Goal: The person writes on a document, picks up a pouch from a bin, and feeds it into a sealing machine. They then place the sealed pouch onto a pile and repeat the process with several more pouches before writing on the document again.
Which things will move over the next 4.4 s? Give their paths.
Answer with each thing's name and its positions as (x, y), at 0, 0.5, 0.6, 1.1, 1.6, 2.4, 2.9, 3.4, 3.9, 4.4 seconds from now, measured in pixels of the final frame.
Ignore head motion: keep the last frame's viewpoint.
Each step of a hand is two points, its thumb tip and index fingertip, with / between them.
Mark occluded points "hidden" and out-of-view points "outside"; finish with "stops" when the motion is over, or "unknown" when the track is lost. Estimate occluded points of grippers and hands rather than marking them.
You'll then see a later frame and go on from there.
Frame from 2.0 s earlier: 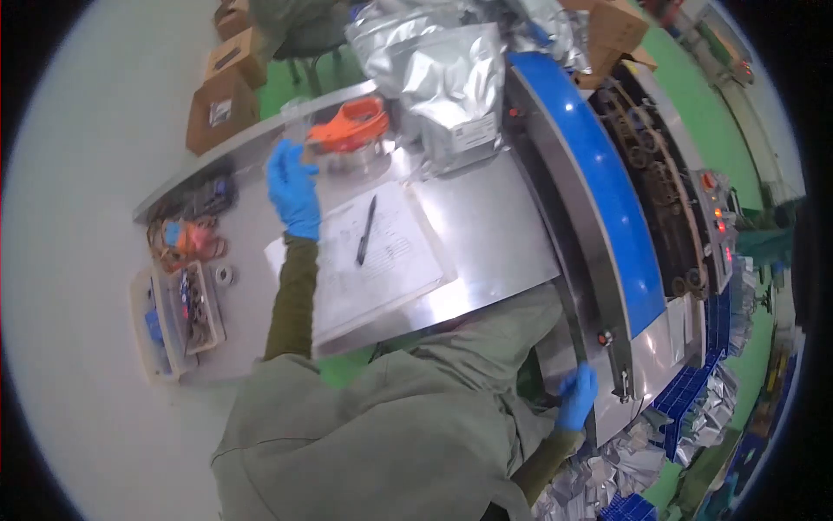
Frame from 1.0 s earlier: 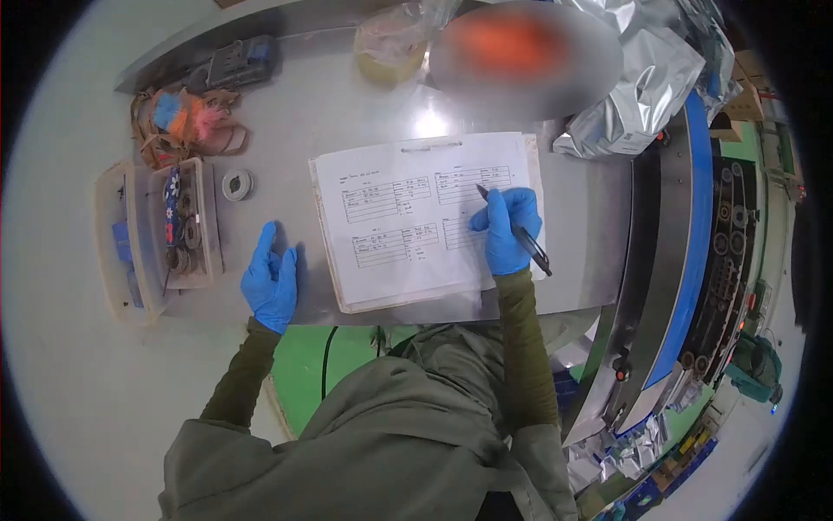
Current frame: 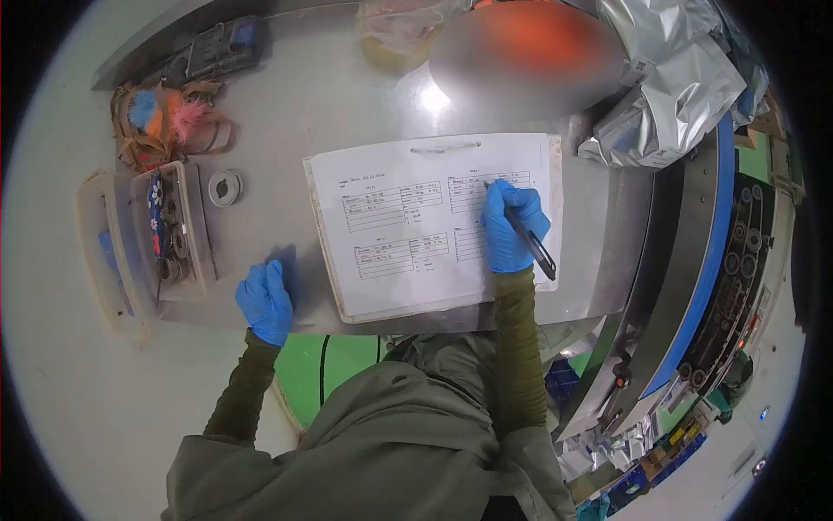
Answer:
black pen: (522, 233) (520, 231) (520, 232) (521, 231) (522, 230) (464, 184) stops
silver foil pouch: hidden hidden hidden hidden hidden hidden hidden hidden (576, 480) (595, 482)
left hand: (273, 265)/(271, 279) (279, 267)/(277, 284) (280, 266)/(276, 283) (282, 266)/(276, 283) (281, 265)/(277, 280) (314, 285)/(304, 282) (619, 397)/(629, 373) (607, 446)/(614, 436) (619, 445)/(634, 429) (629, 418)/(631, 408)
right hand: (492, 189)/(502, 199) (489, 188)/(499, 196) (490, 186)/(501, 196) (494, 187)/(503, 195) (492, 187)/(502, 196) (550, 283)/(560, 262) (594, 441)/(586, 435) (540, 480)/(541, 480) (562, 482)/(563, 489) (590, 487)/(585, 487)

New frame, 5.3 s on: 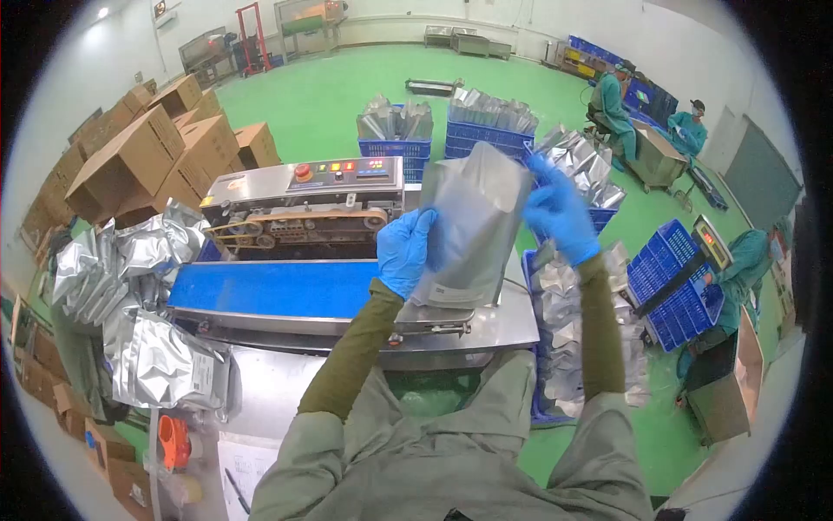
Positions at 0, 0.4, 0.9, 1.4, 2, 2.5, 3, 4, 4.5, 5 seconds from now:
silver foil pouch: (471, 228) (465, 236) (455, 252) (429, 285) (349, 289) (264, 289) (198, 283) (202, 396) (203, 391) (180, 372)
left hand: (434, 217)/(435, 215) (432, 226)/(433, 223) (404, 217)/(421, 224) (389, 249)/(387, 249) (269, 272)/(273, 275) (247, 311)/(249, 305) (182, 304)/(186, 296) (241, 380)/(251, 372) (193, 410)/(190, 406) (198, 391)/(192, 385)
right hand: (518, 213)/(517, 200) (508, 230)/(502, 232) (504, 225)/(496, 238) (468, 246)/(464, 262) (467, 279)/(448, 288) (488, 367)/(477, 370) (482, 370)/(472, 374) (474, 373)/(468, 376) stops

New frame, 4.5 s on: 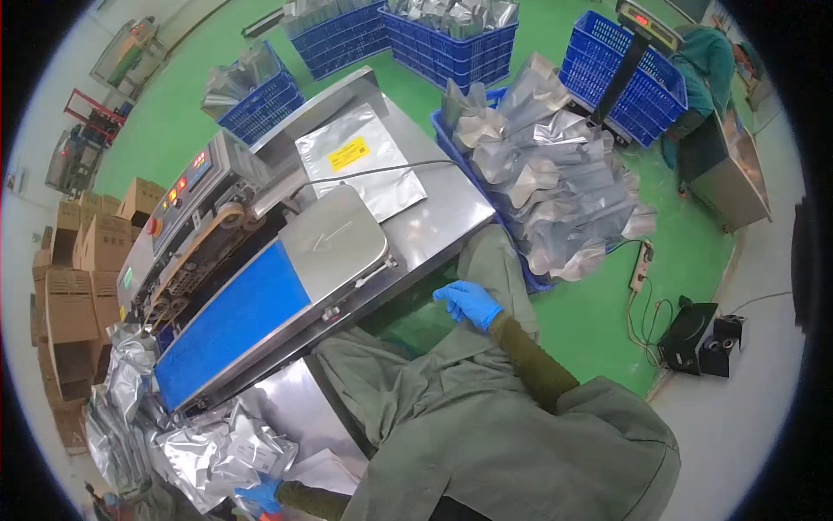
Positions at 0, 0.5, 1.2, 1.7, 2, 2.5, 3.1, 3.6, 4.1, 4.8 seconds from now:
silver foil pouch: (245, 449) (217, 453) (232, 457) (229, 442) (240, 463) stops
silver foil pouch: hidden hidden (467, 120) (463, 97) (443, 80) (253, 101) (260, 209) (280, 213) (321, 247) (227, 328)
left hand: (244, 479)/(241, 476) (230, 468)/(225, 464) (224, 481)/(209, 483) (204, 417)/(203, 422) (207, 398)/(215, 392) (224, 157)/(209, 140) (206, 245)/(217, 231) (219, 234)/(244, 230) (257, 238)/(271, 243) (222, 398)/(220, 409)
right hand: (443, 292)/(441, 298) (446, 295)/(443, 300) (457, 252)/(459, 264) (475, 92)/(482, 92) (464, 71)/(476, 75) outside (329, 154)/(331, 145) (319, 143)/(323, 154) (321, 179)/(333, 196) (392, 241)/(381, 257)

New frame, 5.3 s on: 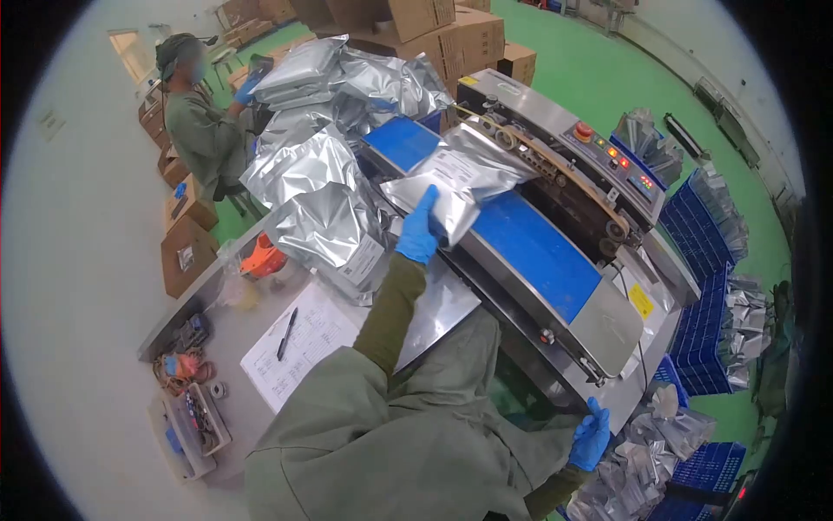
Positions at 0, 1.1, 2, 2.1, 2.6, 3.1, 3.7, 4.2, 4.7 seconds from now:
silver foil pouch: (332, 237) (332, 237) (320, 199) (320, 194) (348, 218) hidden hidden (293, 242) (293, 242)
silver foil pouch: (458, 180) (525, 183) (383, 238) (378, 241) (381, 250) stops
silver foil pouch: hidden hidden hidden hidden (678, 408) (664, 410) (724, 367) (695, 310) (677, 303)
left hand: (435, 197)/(439, 193) (454, 283)/(451, 259) (293, 210)/(296, 207) (294, 209)/(296, 208) (344, 204)/(338, 195) (458, 210)/(440, 189) (621, 267)/(626, 256) (672, 266)/(671, 264) (668, 273)/(667, 271)
right hand: (608, 412)/(594, 402) (514, 304)/(530, 265) (401, 296)/(411, 252) (400, 294)/(406, 251) (507, 345)/(517, 335) (680, 409)/(675, 420) (746, 363)/(738, 372) (761, 323)/(747, 333) (699, 335)/(697, 329)

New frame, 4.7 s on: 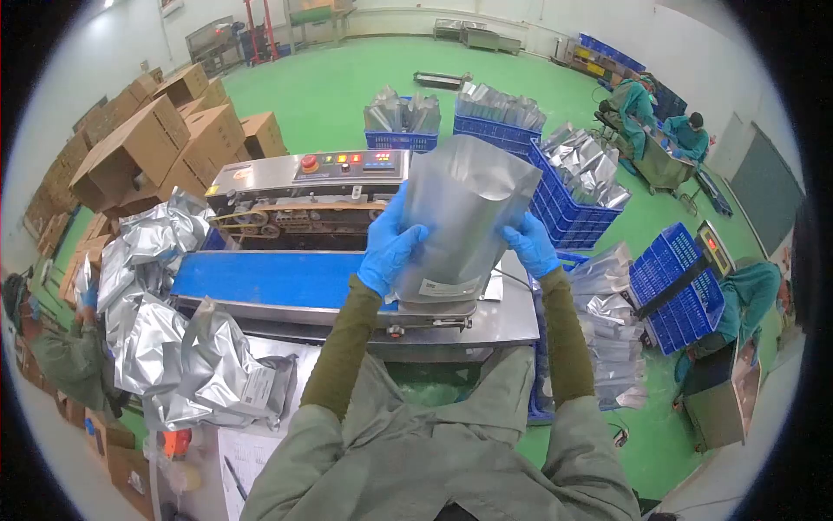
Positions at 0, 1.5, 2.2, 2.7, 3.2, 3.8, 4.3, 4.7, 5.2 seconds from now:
silver foil pouch: (458, 224) (329, 283) (221, 279) (187, 280) (177, 240) (308, 273) (260, 382) (255, 376) (238, 374)
left hand: (418, 216)/(422, 213) (252, 280)/(251, 284) (209, 296)/(214, 287) (177, 289)/(181, 286) (166, 322)/(157, 314) (290, 352)/(270, 310) (299, 400)/(286, 401) (291, 404)/(266, 423) (341, 321)/(326, 308)
right hand: (501, 226)/(499, 223) (452, 280)/(437, 286) (476, 329)/(460, 335) (464, 334)/(449, 340) (400, 330)/(393, 310) (343, 330)/(360, 282) (292, 374)/(278, 338) (358, 368)/(352, 349) (496, 342)/(501, 354)

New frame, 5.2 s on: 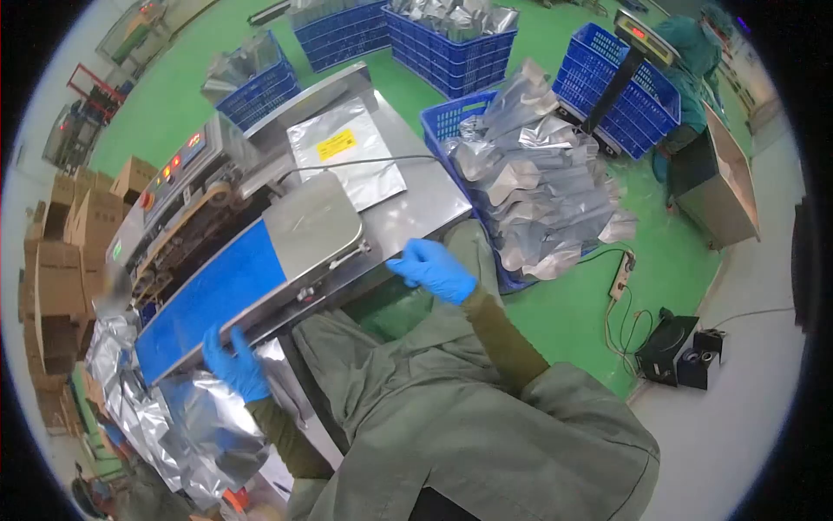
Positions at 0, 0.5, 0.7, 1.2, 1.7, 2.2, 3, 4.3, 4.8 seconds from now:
silver foil pouch: (478, 159) (479, 156) (482, 158) (402, 51) (243, 171) (240, 191) (311, 221) (170, 339) (136, 371)
left hand: (237, 334)/(218, 331) (216, 355)/(209, 351) (227, 351)/(221, 346) (229, 220)/(230, 211) (196, 195)/(199, 186) (186, 203)/(198, 189) (243, 205)/(267, 201) (160, 384)/(168, 391) (165, 364)/(137, 376)
right hand: (394, 262)/(412, 269) (493, 149)/(510, 146) (502, 141)/(509, 143) outside (320, 61)/(316, 63) (280, 129)/(284, 136) (327, 153)/(330, 168) (243, 319)/(238, 277) (264, 309)/(262, 279)

